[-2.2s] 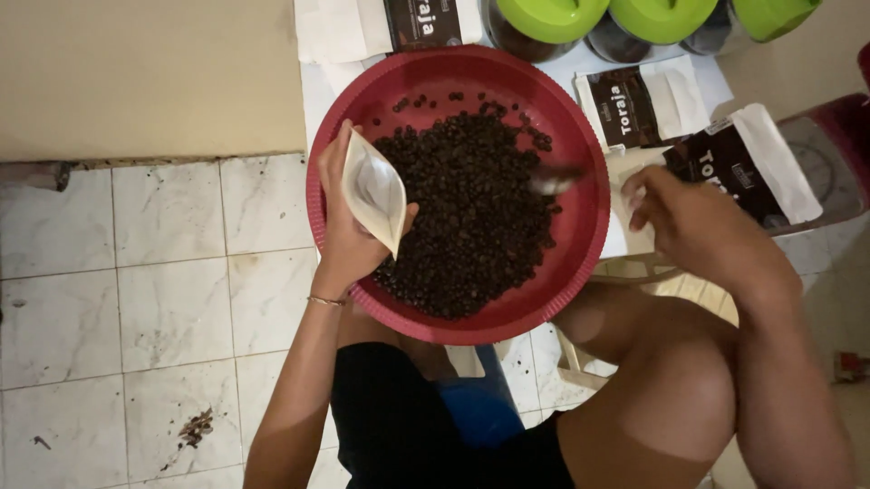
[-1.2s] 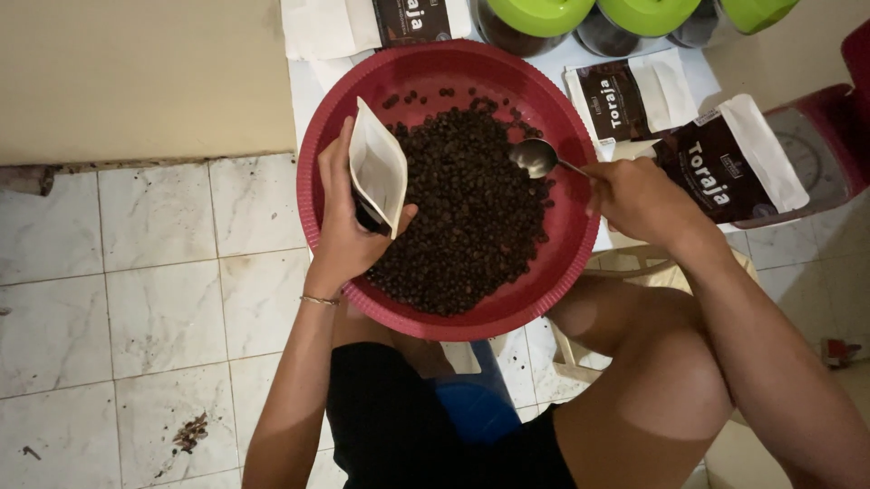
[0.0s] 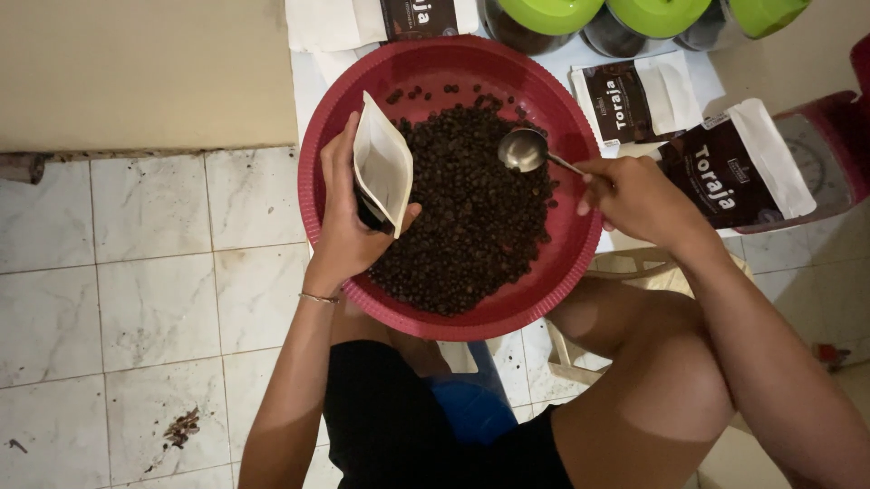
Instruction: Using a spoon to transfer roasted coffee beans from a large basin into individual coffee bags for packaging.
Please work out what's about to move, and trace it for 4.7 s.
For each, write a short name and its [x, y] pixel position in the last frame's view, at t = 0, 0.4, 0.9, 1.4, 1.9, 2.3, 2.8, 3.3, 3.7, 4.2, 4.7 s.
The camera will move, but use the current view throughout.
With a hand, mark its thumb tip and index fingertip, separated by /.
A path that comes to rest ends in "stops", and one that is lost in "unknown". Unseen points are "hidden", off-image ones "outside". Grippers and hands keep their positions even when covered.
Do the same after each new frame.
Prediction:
open Toraja coffee pouch: [382, 170] [383, 168] [383, 169] [381, 169] [381, 169] [379, 167] [363, 166] [370, 165] [373, 166] stops
long metal spoon: [549, 158] [553, 160] [551, 138] [526, 153] [530, 150] [522, 143] [533, 162] [529, 196] [522, 201] [528, 201] [521, 209]
left hand: [424, 208]/[356, 115] [424, 206]/[355, 114] [420, 209]/[352, 116] [420, 209]/[351, 116] [420, 207]/[352, 116] [418, 205]/[350, 115] [410, 199]/[351, 132] [414, 201]/[349, 124] [415, 201]/[344, 115] [414, 202]/[345, 121] [416, 206]/[350, 122]
right hand: [590, 181]/[570, 175] [594, 179]/[577, 175] [593, 166]/[572, 154] [564, 180]/[544, 175] [571, 176]/[549, 171] [571, 165]/[546, 148] [583, 200]/[550, 168] [580, 219]/[554, 246] [560, 222]/[543, 216] [568, 216]/[544, 215] [565, 222]/[538, 220]

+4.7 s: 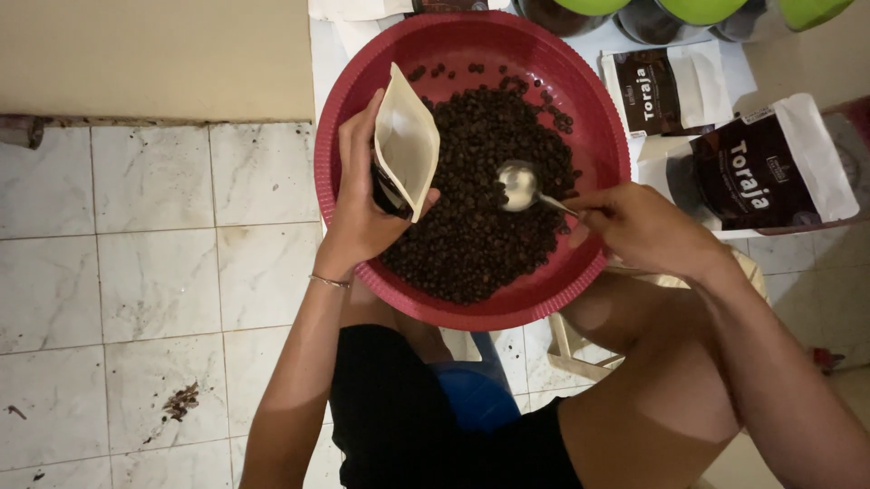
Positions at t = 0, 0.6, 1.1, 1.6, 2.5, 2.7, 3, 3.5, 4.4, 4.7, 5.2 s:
open Toraja coffee pouch: [404, 147] [404, 148] [405, 148] [418, 158] [428, 161] [423, 154] [420, 153] [421, 151] [425, 153] stops
long metal spoon: [544, 198] [559, 191] [579, 181] [622, 139] [589, 117] [651, 75] [625, 148] [598, 169] [613, 132] [650, 105] [623, 77]
left hand: [439, 190]/[377, 96] [439, 190]/[378, 98] [440, 192]/[379, 97] [450, 207]/[393, 98] [449, 210]/[405, 106] [453, 208]/[399, 101] [453, 205]/[397, 101] [452, 204]/[399, 101] [454, 205]/[405, 99] [449, 205]/[412, 104] [456, 201]/[408, 101]
right hand: [590, 215]/[560, 211] [609, 208]/[581, 173] [641, 158]/[602, 176] [722, 118]/[672, 134] [722, 196]/[663, 162] [807, 137]/[740, 119] [701, 110]/[659, 149] [655, 126]/[630, 169] [687, 100]/[651, 135] [769, 65]/[735, 106] [752, 61]/[695, 95]

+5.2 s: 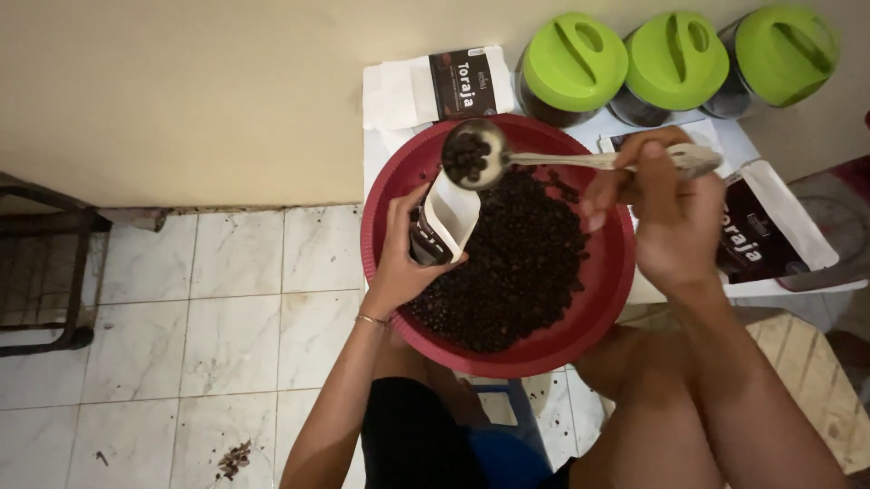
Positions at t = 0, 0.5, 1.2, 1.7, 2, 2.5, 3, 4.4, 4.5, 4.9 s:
open Toraja coffee pouch: [443, 221] [438, 224] [441, 207] [433, 211] [400, 221] [379, 231] [362, 241] [398, 213] stops
long metal spoon: [564, 160] [545, 167] [616, 158] [583, 199] [536, 215] [536, 150] [443, 230] [521, 148] [502, 150] [543, 154]
left hand: [466, 257]/[426, 183] [462, 252]/[425, 186] [460, 244]/[426, 191] [454, 254]/[417, 194] [436, 248]/[374, 189] [427, 270]/[342, 214] [417, 268]/[362, 200] [438, 239]/[372, 184] [440, 244]/[364, 187] [446, 247]/[370, 193]
right hand: [648, 145]/[619, 169] [615, 173]/[579, 180] [704, 169]/[664, 178] [622, 181]/[604, 199] [581, 220]/[554, 218] [550, 173]/[545, 157] [501, 247]/[473, 238] [580, 179]/[551, 170] [557, 182]/[530, 174] [587, 177]/[564, 171]

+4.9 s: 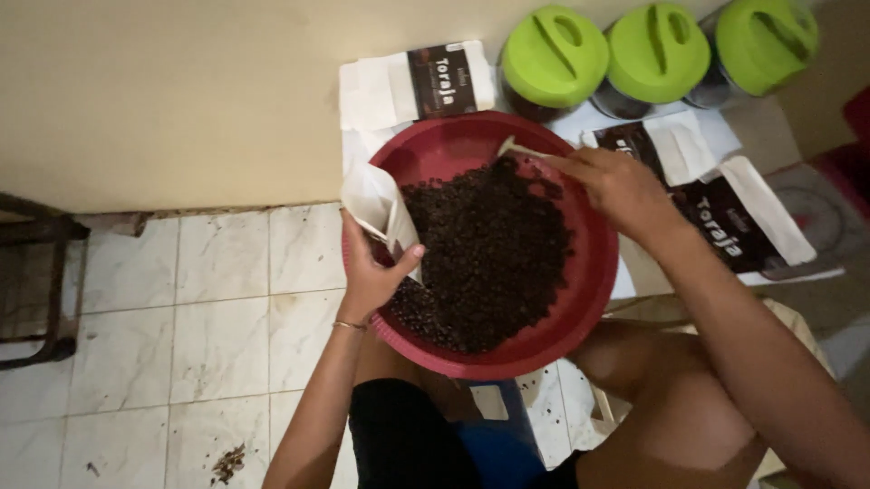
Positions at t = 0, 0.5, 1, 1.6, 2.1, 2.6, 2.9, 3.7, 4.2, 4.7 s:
open Toraja coffee pouch: [381, 217] [385, 213] [386, 212] [397, 213] [418, 217] [419, 216] [426, 217] [424, 225] [425, 228] [426, 218]
long metal spoon: [525, 152] [588, 231] [545, 208] [552, 223] [568, 201] [580, 186] [570, 172] [516, 183] [513, 184] [527, 188]
left hand: [430, 249]/[350, 196] [424, 245]/[366, 189] [427, 248]/[362, 187] [433, 253]/[379, 191] [440, 260]/[397, 194] [441, 257]/[407, 197] stops
right hand: [569, 174]/[546, 169] [633, 244]/[612, 229] [591, 224]/[571, 210] [603, 210]/[575, 222] [630, 193]/[595, 197] [654, 174]/[631, 191] [645, 171]/[629, 189] [584, 192]/[571, 217] [583, 201]/[568, 221] [595, 228]/[571, 239]

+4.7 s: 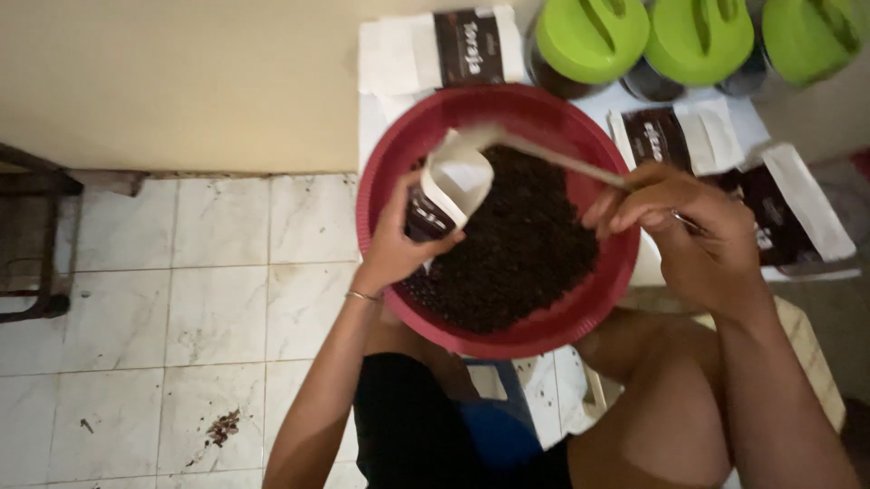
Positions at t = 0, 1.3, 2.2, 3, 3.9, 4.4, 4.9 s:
open Toraja coffee pouch: [449, 192] [426, 184] [447, 197] [449, 204] [445, 196] [437, 191] [435, 192]
long metal spoon: [571, 163] [639, 217] [658, 182] [583, 160] [563, 163] [608, 187] [609, 259]
right hand: [643, 210]/[614, 220] [678, 198]/[669, 235] [744, 150]/[700, 180] [673, 145]/[633, 177] [648, 207]/[610, 210] [631, 220]/[626, 209] [624, 217]/[627, 252]

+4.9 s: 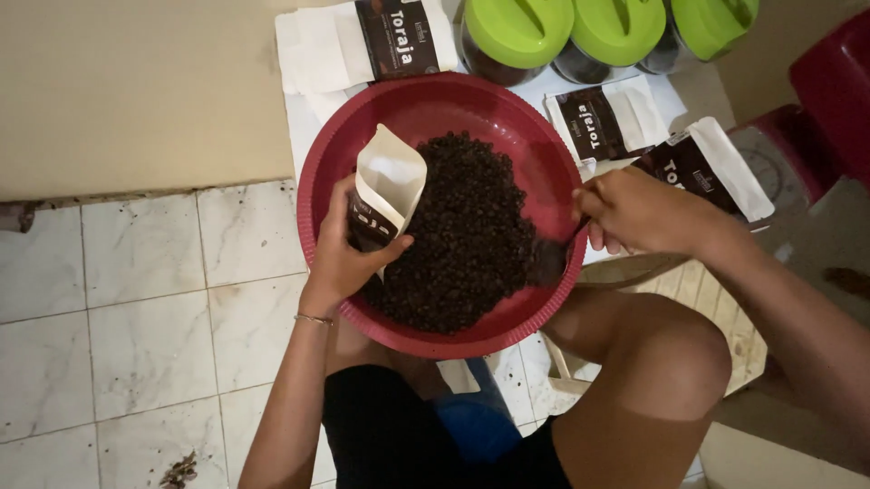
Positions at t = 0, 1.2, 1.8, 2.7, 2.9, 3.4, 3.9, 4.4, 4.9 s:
open Toraja coffee pouch: [383, 192] [383, 185] [375, 189] [345, 187] [334, 184] [345, 185] [347, 185] stops
long metal spoon: [565, 240] [541, 178] [578, 212] [493, 256] [504, 224] [550, 161] [582, 182] [581, 213] [540, 263]
left hand: [412, 241]/[369, 176] [409, 234]/[370, 174] [406, 234]/[367, 175] [389, 223]/[317, 153] [382, 220]/[312, 157] [384, 223]/[329, 159] [387, 225]/[333, 160] stops
right hand: [575, 198]/[581, 231] [606, 205]/[579, 190] [597, 196]/[608, 226] [506, 229]/[497, 243] [519, 208]/[507, 215] [590, 183]/[572, 175] [598, 188]/[590, 182] [607, 187]/[602, 222] [558, 229]/[546, 249]

